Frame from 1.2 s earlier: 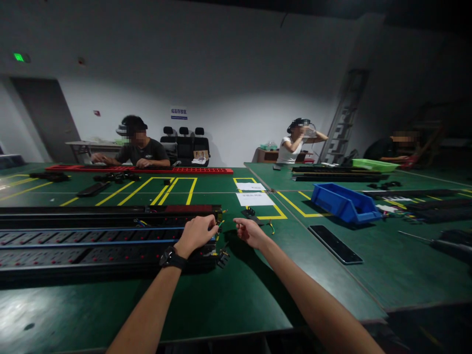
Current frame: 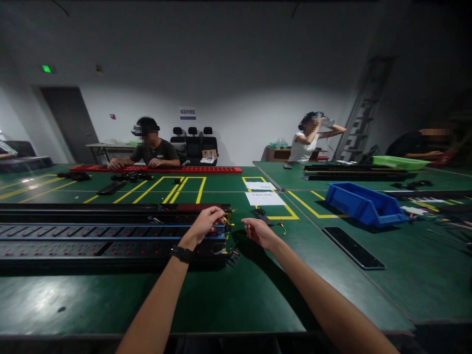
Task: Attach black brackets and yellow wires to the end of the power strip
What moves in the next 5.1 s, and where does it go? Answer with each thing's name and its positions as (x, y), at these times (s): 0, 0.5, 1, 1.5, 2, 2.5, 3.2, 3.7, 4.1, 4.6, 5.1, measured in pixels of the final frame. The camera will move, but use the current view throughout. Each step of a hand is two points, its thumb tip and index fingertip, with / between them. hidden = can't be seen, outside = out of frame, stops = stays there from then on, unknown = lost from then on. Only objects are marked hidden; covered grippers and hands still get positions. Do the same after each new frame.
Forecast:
black plastic bracket: (259, 214) (259, 214) (259, 214) (259, 214) (259, 214) (259, 214) (262, 216) (260, 216) (254, 221) (245, 226) (234, 235)
short yellow wire: (228, 223) (227, 227) (227, 233) (227, 233) (227, 233) (230, 232) hidden hidden hidden hidden hidden
left hand: (224, 212)/(225, 217) (227, 223)/(226, 223) (224, 229)/(225, 228) (223, 228)/(225, 228) (224, 229)/(223, 228) (228, 230)/(227, 231) stops
right hand: (241, 221)/(246, 223) (242, 222)/(244, 223) (241, 221)/(244, 223) (241, 222)/(243, 223) (242, 222)/(242, 223) (241, 223)/(241, 223) (269, 218)/(267, 218) (264, 219)/(264, 220) unknown

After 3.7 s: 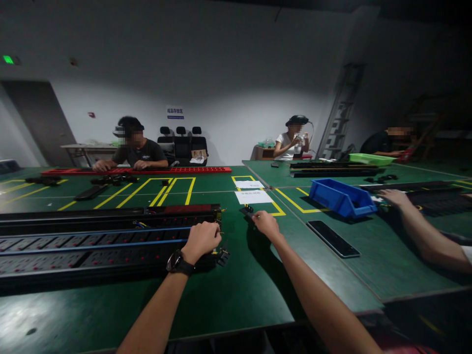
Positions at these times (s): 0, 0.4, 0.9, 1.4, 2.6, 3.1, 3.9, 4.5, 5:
black plastic bracket: (249, 215) (243, 220) (235, 226) (224, 236) (220, 235) stops
short yellow wire: (269, 223) (269, 223) (269, 223) (269, 223) (269, 223) (269, 223) (270, 224) (254, 216) (252, 218)
left hand: (217, 233)/(218, 235) (217, 230)/(217, 235) (217, 231)/(218, 232) (217, 231)/(217, 232) (214, 227)/(217, 230) (210, 223)/(211, 226) stops

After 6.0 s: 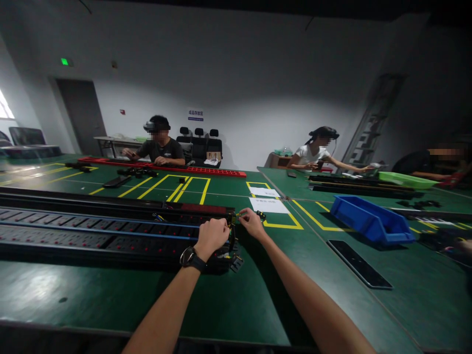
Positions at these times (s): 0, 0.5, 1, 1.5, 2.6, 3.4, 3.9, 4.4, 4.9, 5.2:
black plastic bracket: (260, 215) (260, 215) (258, 216) (258, 217) (248, 213) (246, 213) (243, 213) stops
right hand: (239, 218)/(240, 215) (241, 214)/(242, 213) (258, 218)/(256, 212) (261, 220)/(259, 210) (247, 216)/(249, 216) (246, 215)/(248, 216) (245, 215)/(246, 216) (242, 219)/(240, 214) (240, 218)/(240, 218) (242, 220)/(243, 215)

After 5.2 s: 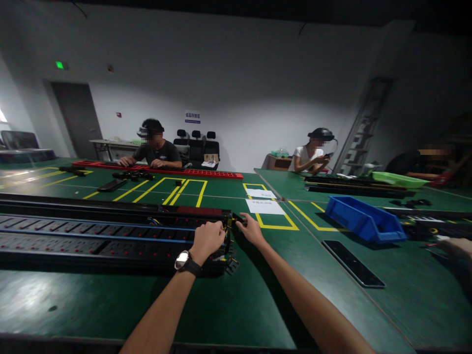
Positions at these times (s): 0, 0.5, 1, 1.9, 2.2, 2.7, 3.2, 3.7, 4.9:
black plastic bracket: (228, 242) (228, 242) (228, 242) (239, 257) (237, 257) (233, 256) (245, 245) (254, 236) hidden
black plastic bracket: (232, 265) (236, 259) (260, 233) (267, 231) stops
left hand: (221, 230)/(220, 233) (221, 230)/(220, 232) (221, 230)/(220, 233) (221, 230)/(220, 232) (221, 230)/(220, 233) (221, 230)/(220, 232) (222, 230)/(221, 233) (227, 236)/(228, 239) (239, 227)/(236, 232)
right hand: (239, 222)/(240, 217) (239, 258)/(235, 253) (266, 233)/(268, 235) (238, 264)/(230, 259) (232, 263)/(227, 262) (231, 261)/(221, 254) (239, 241)/(235, 228) (256, 232)/(256, 234) unknown

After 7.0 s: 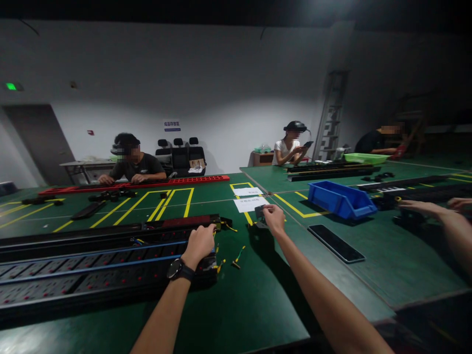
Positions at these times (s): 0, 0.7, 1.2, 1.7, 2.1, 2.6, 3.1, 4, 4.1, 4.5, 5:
black plastic bracket: (260, 213) (262, 227) stops
left hand: (210, 233)/(215, 229) (211, 234)/(215, 230) (211, 234)/(214, 234) (209, 233)/(212, 233) (211, 233)/(213, 233) (208, 231)/(208, 232) (229, 240)/(227, 242) (218, 237)/(215, 240) stops
right hand: (262, 211)/(260, 209) (276, 217)/(277, 216) (255, 215)/(252, 212) (240, 217)/(235, 217) (234, 225)/(235, 228) (226, 229)/(227, 232) (245, 238)/(246, 242) (241, 238)/(243, 237) stops

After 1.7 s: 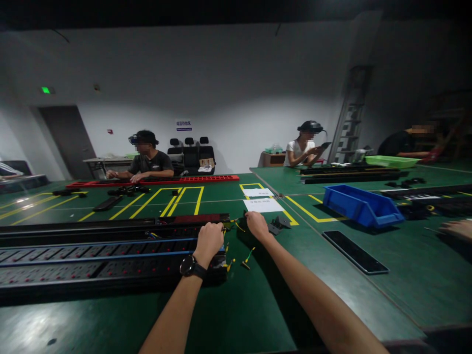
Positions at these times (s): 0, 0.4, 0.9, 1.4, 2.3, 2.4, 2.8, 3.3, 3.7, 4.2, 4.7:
left hand: (219, 231)/(221, 230) (221, 231)/(222, 231) (218, 229)/(218, 230) (239, 239)/(236, 241) (228, 235)/(225, 238) (228, 236)/(225, 239) stops
right hand: (250, 217)/(244, 217) (244, 224)/(244, 228) (235, 228)/(236, 231) (254, 238)/(255, 242) (250, 238)/(252, 237) stops

